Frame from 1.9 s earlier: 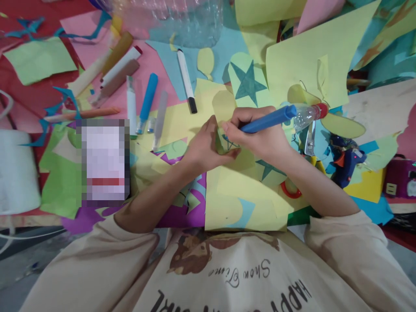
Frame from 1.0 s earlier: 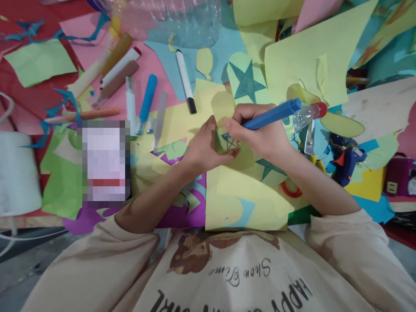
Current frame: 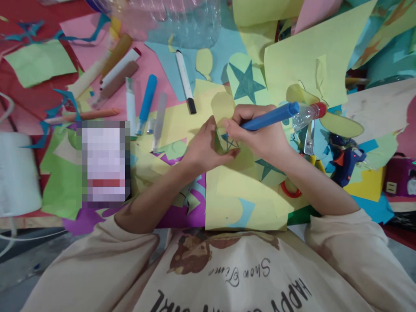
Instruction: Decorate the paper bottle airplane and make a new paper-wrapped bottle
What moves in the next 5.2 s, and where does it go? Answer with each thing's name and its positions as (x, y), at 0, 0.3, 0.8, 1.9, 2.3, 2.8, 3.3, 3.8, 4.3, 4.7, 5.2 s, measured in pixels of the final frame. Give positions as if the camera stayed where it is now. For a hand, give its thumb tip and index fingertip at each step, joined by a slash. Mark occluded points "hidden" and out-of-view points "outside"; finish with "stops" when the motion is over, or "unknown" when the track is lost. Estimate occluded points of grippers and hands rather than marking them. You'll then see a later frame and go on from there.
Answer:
blue marker pen: (265, 120) (263, 121) (262, 121) (280, 136) (275, 137) (269, 141) (268, 142) (267, 141) (269, 138) stops
right hand: (220, 121)/(248, 134) (221, 123)/(246, 134) (224, 122)/(248, 133) (237, 131)/(247, 129) (227, 135)/(247, 140) (232, 133)/(255, 147) (231, 136)/(252, 150) (231, 136)/(255, 149) (232, 132)/(257, 145) stops

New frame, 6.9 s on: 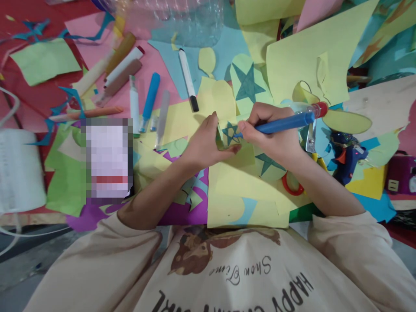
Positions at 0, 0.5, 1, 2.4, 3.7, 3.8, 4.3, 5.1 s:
blue marker pen: (276, 126) (277, 125) (277, 125) (276, 124) (277, 124) (276, 124) (282, 118) (274, 129)

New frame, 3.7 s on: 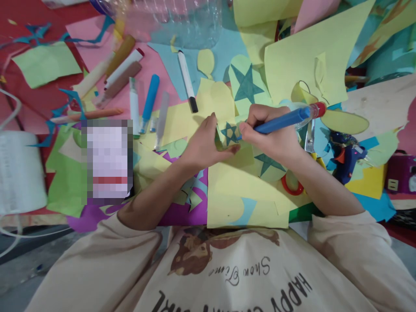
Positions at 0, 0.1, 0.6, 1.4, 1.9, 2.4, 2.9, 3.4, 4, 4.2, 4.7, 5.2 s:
right hand: (235, 125)/(261, 134) (234, 127)/(260, 134) (240, 122)/(264, 134) (233, 124)/(256, 138) (236, 124)/(259, 138) (236, 128)/(257, 139) (238, 123)/(262, 137) (236, 127)/(260, 138) (236, 128)/(260, 139) (236, 128)/(259, 139) (240, 126)/(262, 137) (241, 120)/(263, 134)

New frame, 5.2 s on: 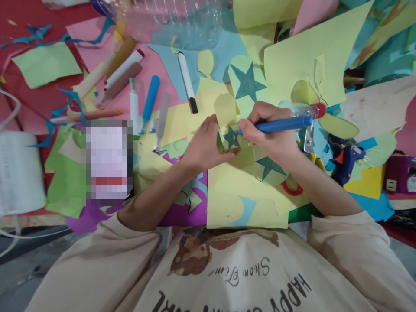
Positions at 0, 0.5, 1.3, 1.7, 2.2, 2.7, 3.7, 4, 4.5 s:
blue marker pen: (276, 127) (274, 127) (278, 123) (276, 123) (362, 90) (292, 152) (316, 142) (286, 141) (285, 129)
paper-wrapped bottle airplane with star wings: (266, 125) (266, 125) (267, 125) (267, 125) (266, 122) (235, 99) (243, 131) (224, 151) (216, 146)
left hand: (235, 150)/(229, 122) (233, 150)/(228, 125) (234, 151)/(229, 123) (235, 151)/(229, 123) (237, 145)/(222, 119) (227, 141)/(205, 107) unknown
right hand: (241, 120)/(263, 135) (235, 127)/(259, 136) (236, 123)/(260, 133) (237, 121)/(262, 132) (407, 3)/(302, 66) (259, 158)/(270, 126) (285, 148)/(298, 119) (261, 153)/(263, 118) (261, 132)/(267, 113)

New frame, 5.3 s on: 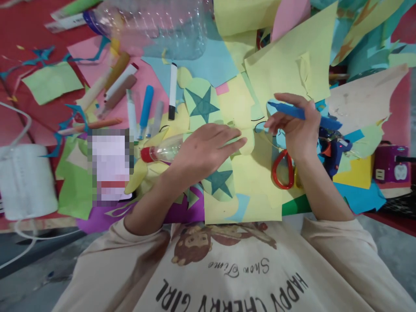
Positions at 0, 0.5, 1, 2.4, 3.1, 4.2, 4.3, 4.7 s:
blue marker pen: (302, 114) (286, 138) (272, 148) (285, 143) (299, 138) (283, 143) (283, 144) (279, 151)
left hand: (229, 145)/(244, 143) (220, 152)/(240, 151) (224, 154)/(239, 150) (223, 155)/(241, 150) (223, 152)/(240, 148) (224, 152)/(239, 138) stops
right hand: (303, 100)/(277, 102) (255, 136)/(257, 135) (245, 146)/(249, 146) (256, 138)/(261, 144) (269, 131)/(272, 131) (257, 138)/(260, 139) (256, 140)/(259, 140) (253, 146)/(254, 146)

